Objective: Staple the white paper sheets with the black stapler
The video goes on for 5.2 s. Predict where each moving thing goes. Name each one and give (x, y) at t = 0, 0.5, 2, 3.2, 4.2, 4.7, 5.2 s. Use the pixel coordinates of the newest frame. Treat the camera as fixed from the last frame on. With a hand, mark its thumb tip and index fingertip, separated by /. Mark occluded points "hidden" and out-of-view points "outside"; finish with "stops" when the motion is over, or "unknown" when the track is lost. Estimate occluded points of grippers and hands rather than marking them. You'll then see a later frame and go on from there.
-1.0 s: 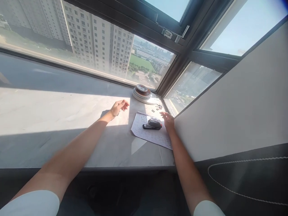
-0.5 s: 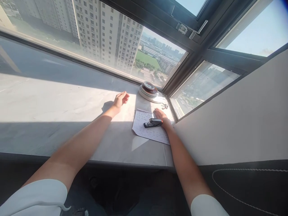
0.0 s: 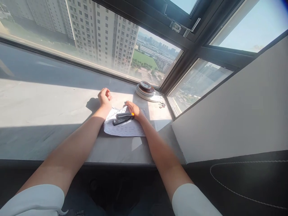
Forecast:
black stapler: (123, 118) (116, 118) (134, 114) (149, 109) (158, 111) (156, 111) (154, 112)
white paper sheets with writing: (125, 124) (120, 123) (135, 120) (135, 119) (137, 119) stops
left hand: (108, 87)/(108, 93) (106, 85)/(103, 92) (131, 103)/(129, 105) (126, 107)/(125, 110) (136, 115)/(137, 110) (137, 116)/(139, 111) (137, 116)/(139, 111)
right hand: (128, 106)/(124, 106) (120, 107)/(115, 105) (143, 108)/(138, 106) (148, 110)/(146, 106) (158, 115)/(157, 113) (153, 109)/(156, 113) (152, 111)/(153, 115)

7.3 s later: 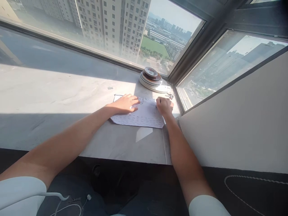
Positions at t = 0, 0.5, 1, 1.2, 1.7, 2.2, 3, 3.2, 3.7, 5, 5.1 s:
black stapler: (160, 104) (159, 105) (163, 105) (165, 106) (161, 105) (165, 105) (146, 102) (143, 104) (144, 105) (141, 98) (142, 98)
left hand: (137, 109)/(140, 103) (137, 108)/(140, 104) (138, 108)/(140, 104) (138, 108)/(140, 104) (137, 108)/(140, 104) (137, 108)/(140, 104) (134, 111)/(139, 98) (133, 111)/(138, 99) (133, 110)/(139, 100) (137, 93)/(137, 92) (137, 92)/(136, 92)

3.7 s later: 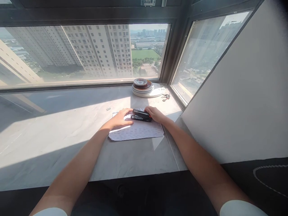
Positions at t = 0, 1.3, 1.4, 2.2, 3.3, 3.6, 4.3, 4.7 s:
black stapler: (141, 115) (135, 111) (136, 110) (138, 110) (141, 113) (143, 112) (144, 113) (142, 117)
left hand: (132, 123)/(135, 111) (129, 107)/(131, 106) (129, 107)/(130, 106) (129, 108)/(129, 106) (131, 110)/(130, 109) (131, 110)/(131, 109) (133, 114)/(134, 113) (131, 109)/(130, 109)
right hand: (146, 108)/(146, 114) (142, 113)/(133, 112) (141, 113)/(132, 112) (143, 112)/(135, 108) (140, 115)/(137, 111) (141, 115)/(139, 110) (142, 116)/(142, 112) (141, 121)/(141, 116)

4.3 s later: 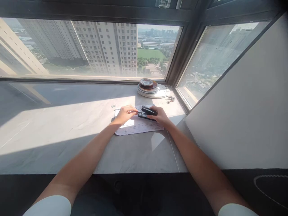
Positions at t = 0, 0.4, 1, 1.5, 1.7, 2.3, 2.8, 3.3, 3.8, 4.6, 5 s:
black stapler: (148, 113) (146, 116) (147, 120) (147, 120) (147, 120) (146, 119) (146, 118) (146, 118) (146, 117) (148, 120) (144, 121)
small strip of staples: hidden hidden (145, 109) (161, 107) stops
left hand: (138, 113)/(138, 112) (136, 108)/(135, 108) (134, 109)/(135, 110) (115, 107)/(118, 107) (117, 104)/(120, 105) (134, 109)/(139, 108) (138, 118)/(139, 115) (137, 119)/(138, 117) (137, 119)/(138, 117) (136, 122)/(139, 118) (138, 121)/(141, 116)
right hand: (146, 116)/(147, 112) (145, 120)/(146, 116) (149, 110)/(147, 110) (163, 107)/(161, 108) (164, 107)/(161, 107) (146, 116)/(143, 112) (145, 118)/(142, 112) (145, 118)/(142, 112) (146, 118)/(142, 112) (146, 118)/(143, 114) (143, 118)/(140, 114)

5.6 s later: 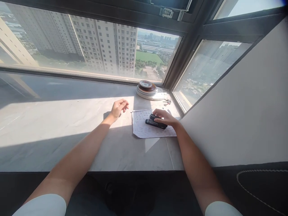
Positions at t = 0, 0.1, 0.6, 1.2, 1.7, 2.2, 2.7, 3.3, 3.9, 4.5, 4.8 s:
black stapler: (156, 122) (138, 126) (138, 126) (138, 126) (138, 126) (138, 126) (138, 126) (134, 123) (135, 120) stops
white paper sheets with writing: (152, 125) (153, 124) (142, 126) (109, 132) (135, 131) (136, 129) (132, 126) (134, 129) stops
left hand: (128, 101)/(128, 105) (128, 101)/(129, 105) (111, 93)/(107, 103) (62, 95)/(68, 105) (126, 105)/(125, 106) (117, 107)/(120, 106) (115, 101)/(120, 102) (128, 114)/(131, 116) (129, 113)/(133, 114) (128, 100)/(132, 106) (129, 100)/(132, 107)
right hand: (155, 118)/(154, 116) (160, 109)/(159, 112) (149, 110)/(148, 107) (120, 112)/(119, 107) (144, 114)/(141, 111) (141, 119)/(136, 119) (137, 118)/(133, 117) (138, 130)/(135, 121) (140, 122)/(138, 117) (146, 116)/(138, 115) (145, 116)/(138, 117)

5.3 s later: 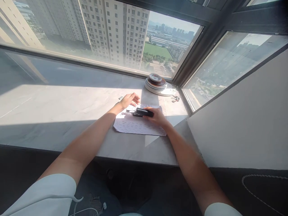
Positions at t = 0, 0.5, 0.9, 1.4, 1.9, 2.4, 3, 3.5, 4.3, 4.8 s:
black stapler: (143, 113) (150, 103) (147, 104) (148, 111) (145, 115) (145, 115) (145, 115) (145, 115) (145, 115) (147, 109)
left hand: (136, 91)/(139, 99) (138, 94)/(142, 97) (141, 100)/(142, 102) (139, 99)/(140, 99) (144, 104)/(146, 100) (144, 103)/(146, 100) (142, 98)/(141, 94) (121, 91)/(122, 91) (124, 98)/(126, 99) (137, 96)/(138, 97)
right hand: (143, 116)/(142, 110) (153, 106)/(147, 103) (149, 108)/(142, 107) (147, 114)/(147, 108) (150, 107)/(144, 104) (148, 109)/(141, 105) (152, 104)/(146, 102) (169, 104)/(168, 102) (165, 101)/(164, 98) (146, 112)/(146, 106)

